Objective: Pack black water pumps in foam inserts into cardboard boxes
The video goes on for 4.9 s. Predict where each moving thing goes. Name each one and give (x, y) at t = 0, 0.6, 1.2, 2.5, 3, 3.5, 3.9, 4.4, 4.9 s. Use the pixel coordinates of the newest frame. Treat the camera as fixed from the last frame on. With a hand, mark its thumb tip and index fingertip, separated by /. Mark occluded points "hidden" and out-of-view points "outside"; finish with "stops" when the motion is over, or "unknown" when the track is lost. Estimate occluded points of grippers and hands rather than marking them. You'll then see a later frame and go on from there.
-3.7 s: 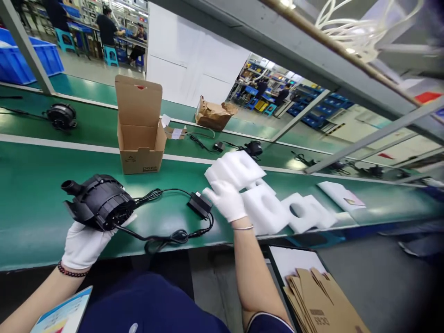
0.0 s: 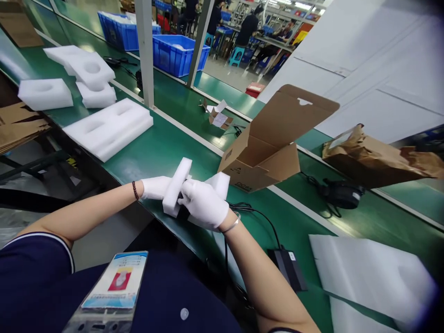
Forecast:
black water pump: (185, 197) (192, 207) (193, 198) (186, 196) (229, 174) (275, 150) (266, 161) (260, 162) (260, 162)
white foam insert: (219, 187) (211, 213) (208, 211) (208, 203) (252, 180) (307, 151) (283, 165) stops
white foam insert: (178, 186) (177, 184) (174, 183) (174, 183) (219, 158) (264, 135) (255, 143) (247, 150) (247, 150)
black power adapter with cord: (287, 269) (287, 269) (287, 269) (287, 269) (274, 238) (259, 204) (259, 204) (259, 215) (254, 232)
left hand: (182, 203)/(189, 195) (220, 225)/(220, 197) unknown
right hand: (181, 198)/(184, 201) (238, 279)/(241, 291) (200, 175)/(204, 179) (211, 209)/(219, 192) unknown

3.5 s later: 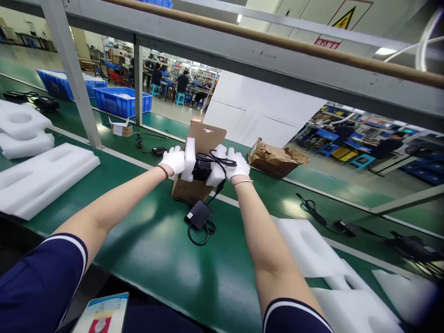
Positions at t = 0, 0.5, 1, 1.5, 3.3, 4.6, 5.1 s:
black water pump: (202, 168) (198, 179) (194, 180) (194, 180) hidden hidden hidden
white foam insert: (217, 166) (207, 179) (201, 192) stops
white foam insert: (189, 159) (176, 174) (154, 200) stops
black power adapter with cord: (198, 216) (198, 216) (204, 227) (193, 244) (197, 210) (169, 206) (171, 206)
left hand: (182, 164)/(185, 156) (188, 174)/(191, 175) (210, 243)/(202, 209) (194, 251)/(200, 246) unknown

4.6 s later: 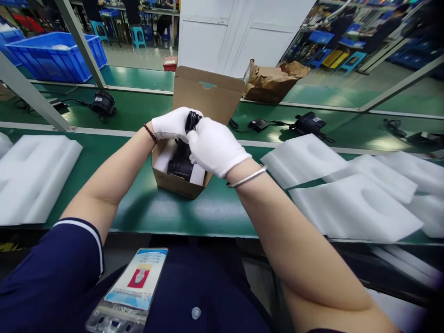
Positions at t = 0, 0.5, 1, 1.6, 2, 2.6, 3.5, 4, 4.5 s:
black power adapter with cord: (181, 163) (183, 164) (188, 159) (195, 152) hidden hidden hidden hidden hidden
brown cardboard box: (185, 165) (185, 165) (185, 165) (206, 150) (210, 152) (208, 158) (204, 156) (198, 146) (135, 91)
black water pump: (309, 123) (309, 123) (309, 123) (309, 123) (309, 123) (309, 123) (309, 123) (309, 123) (223, 108)
left hand: (197, 140)/(200, 132) (181, 159)/(188, 160) unknown
right hand: (194, 137)/(196, 135) (188, 171)/(193, 170) (196, 171)/(198, 162) (208, 159)/(204, 158) (213, 137)/(213, 138) (218, 173)/(215, 165) (204, 179)/(199, 175) (202, 163)/(215, 140) (205, 113)/(217, 102)

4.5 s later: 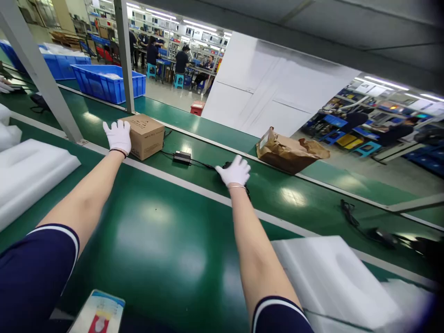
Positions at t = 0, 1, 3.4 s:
brown cardboard box: (143, 136) (121, 141) (121, 141)
black water pump: (232, 173) (262, 264) outside
black power adapter with cord: (182, 158) (188, 249) hidden
left hand: (132, 131)/(129, 124) (189, 233)/(174, 238) unknown
right hand: (213, 166)/(228, 159) (254, 268)/(266, 247) outside

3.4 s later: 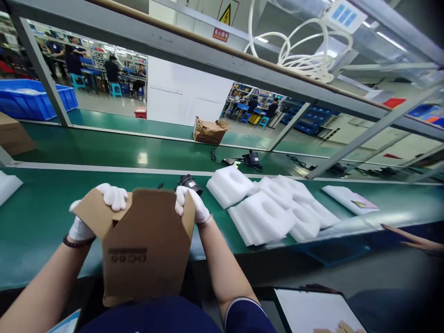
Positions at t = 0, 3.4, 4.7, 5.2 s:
black water pump: (189, 184) (5, 219) (70, 223) (74, 215)
brown cardboard box: (144, 245) (95, 163) stops
white foam insert: (230, 186) hidden (125, 217) (124, 217)

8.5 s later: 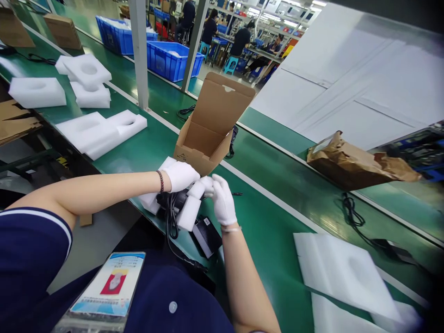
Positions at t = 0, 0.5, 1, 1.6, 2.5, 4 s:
black water pump: (176, 199) (183, 193) (208, 137) (201, 151) hidden hidden
black power adapter with cord: (206, 237) (206, 237) (206, 237) (183, 198) (290, 185) (205, 162)
white foam insert: (193, 203) (209, 200) (227, 139) (217, 149) stops
white foam insert: (157, 188) (159, 181) (195, 124) (190, 138) stops
left hand: (191, 185)/(188, 188) (171, 202)/(177, 181) (193, 132)/(195, 122) (184, 201)/(188, 185) (245, 206)/(264, 151) (209, 164)/(246, 145)

